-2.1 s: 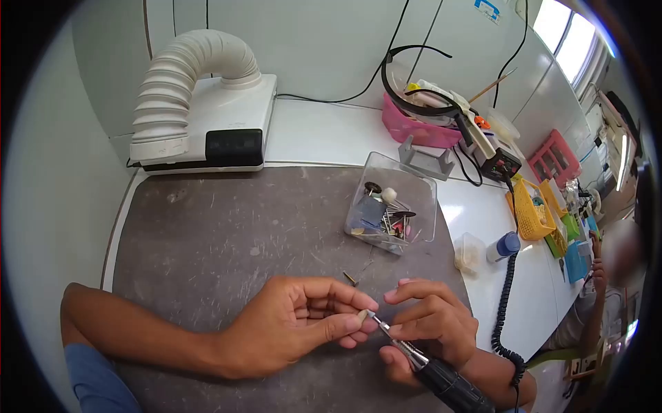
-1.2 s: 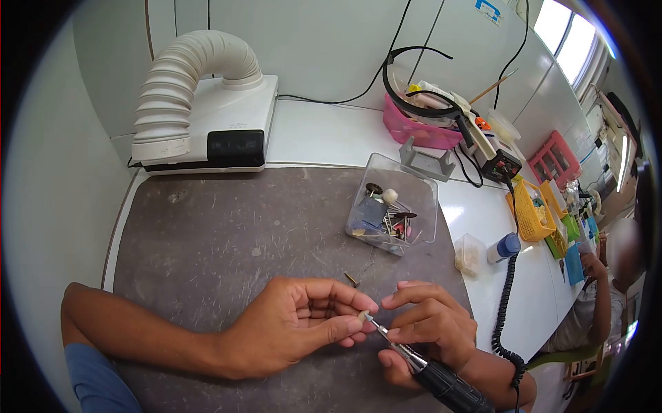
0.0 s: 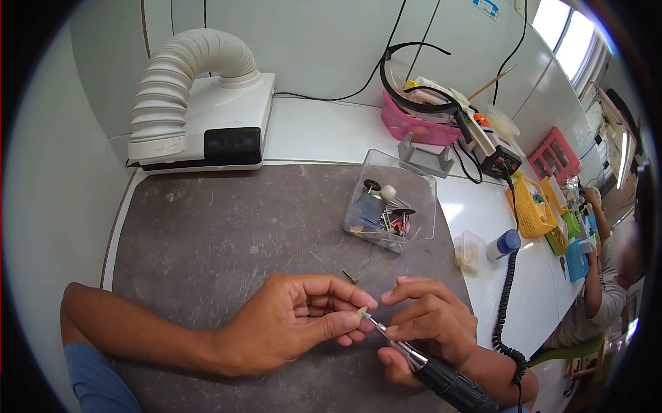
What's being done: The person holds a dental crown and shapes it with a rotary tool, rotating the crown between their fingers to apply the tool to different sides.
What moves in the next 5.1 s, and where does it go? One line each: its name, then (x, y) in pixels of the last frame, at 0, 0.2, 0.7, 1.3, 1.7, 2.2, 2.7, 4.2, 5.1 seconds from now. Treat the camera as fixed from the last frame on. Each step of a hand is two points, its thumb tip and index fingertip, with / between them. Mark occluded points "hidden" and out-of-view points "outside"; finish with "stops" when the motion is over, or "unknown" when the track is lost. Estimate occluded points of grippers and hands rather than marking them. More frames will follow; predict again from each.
black rotary tool handpiece: (445, 379) (447, 376) (447, 376) (443, 381) (445, 378) (444, 379) (443, 381) (445, 393) (437, 386)
right hand: (377, 342)/(393, 329) (376, 344)/(392, 331) (376, 344)/(392, 331) (376, 344)/(392, 328) (375, 345)/(391, 330) (374, 346)/(391, 331) (374, 346)/(391, 331) (373, 366)/(393, 351) (370, 357)/(390, 342)

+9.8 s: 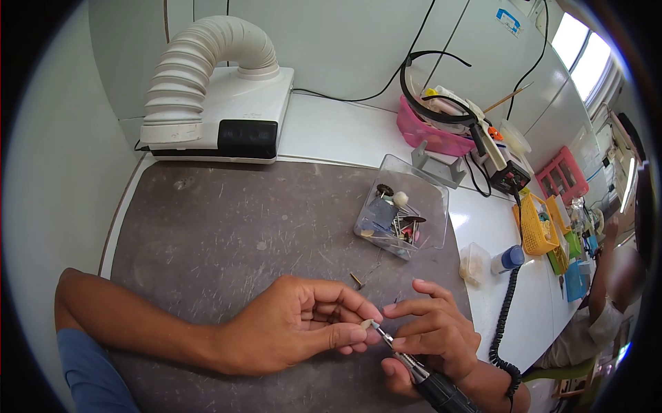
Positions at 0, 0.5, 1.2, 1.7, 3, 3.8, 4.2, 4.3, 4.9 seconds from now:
black rotary tool handpiece: (443, 392) (442, 395) (445, 395) (447, 392) (447, 394) (451, 394) (453, 397) (448, 403) (437, 406)
right hand: (376, 354)/(398, 343) (376, 359)/(397, 347) (376, 363)/(394, 350) (376, 361)/(395, 349) (377, 363)/(395, 351) (383, 358)/(406, 346) (383, 367)/(409, 353) (380, 371)/(403, 360) (372, 374)/(390, 362)

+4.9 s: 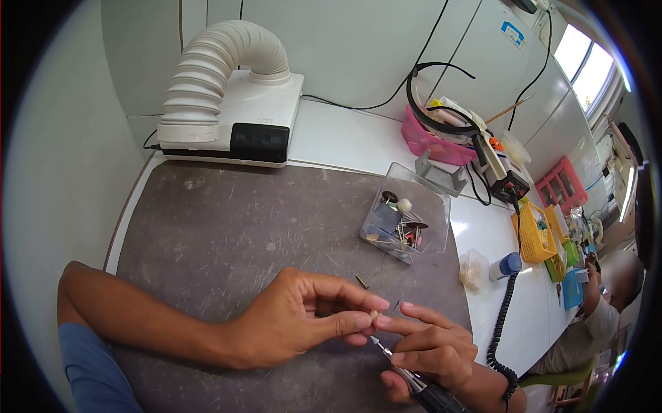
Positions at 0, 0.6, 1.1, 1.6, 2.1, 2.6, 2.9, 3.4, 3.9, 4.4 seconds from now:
black rotary tool handpiece: (439, 401) (437, 401) (448, 393) stops
left hand: (371, 318)/(383, 306) (369, 321)/(382, 308) (370, 325)/(382, 314) (368, 333)/(380, 316) stops
right hand: (376, 370)/(395, 358) (374, 372)/(392, 362) (384, 356)/(408, 345) stops

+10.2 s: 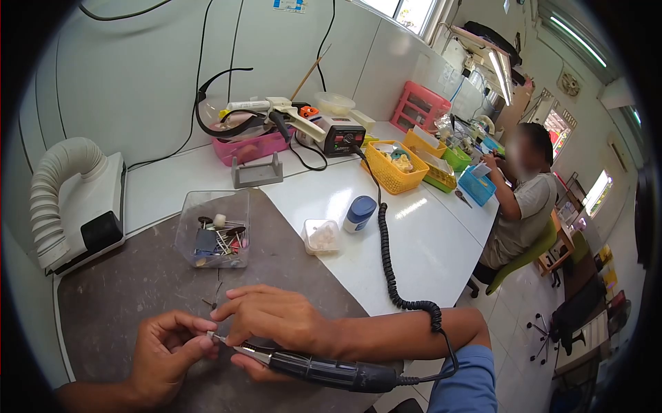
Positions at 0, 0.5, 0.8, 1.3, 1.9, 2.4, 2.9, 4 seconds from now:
small ivory dental crown: (210, 335) (210, 334) (210, 332) (208, 330) (222, 323) (232, 318) stops
black rotary tool handpiece: (311, 370) (312, 368) (313, 368) (312, 365) (316, 333) (323, 339) (323, 351) (318, 353)
left hand: (210, 342)/(207, 328) (208, 341)/(206, 327) (207, 341)/(205, 328) (206, 337)/(204, 324) (232, 323)/(234, 317) (230, 324)/(237, 308) (226, 322)/(235, 309) (224, 322)/(233, 309)
right hand: (241, 354)/(239, 339) (241, 354)/(240, 340) (242, 352)/(241, 337) (237, 350)/(237, 332) (234, 322)/(239, 295) (245, 323)/(249, 302) (248, 336)/(254, 316) (246, 343)/(253, 321)

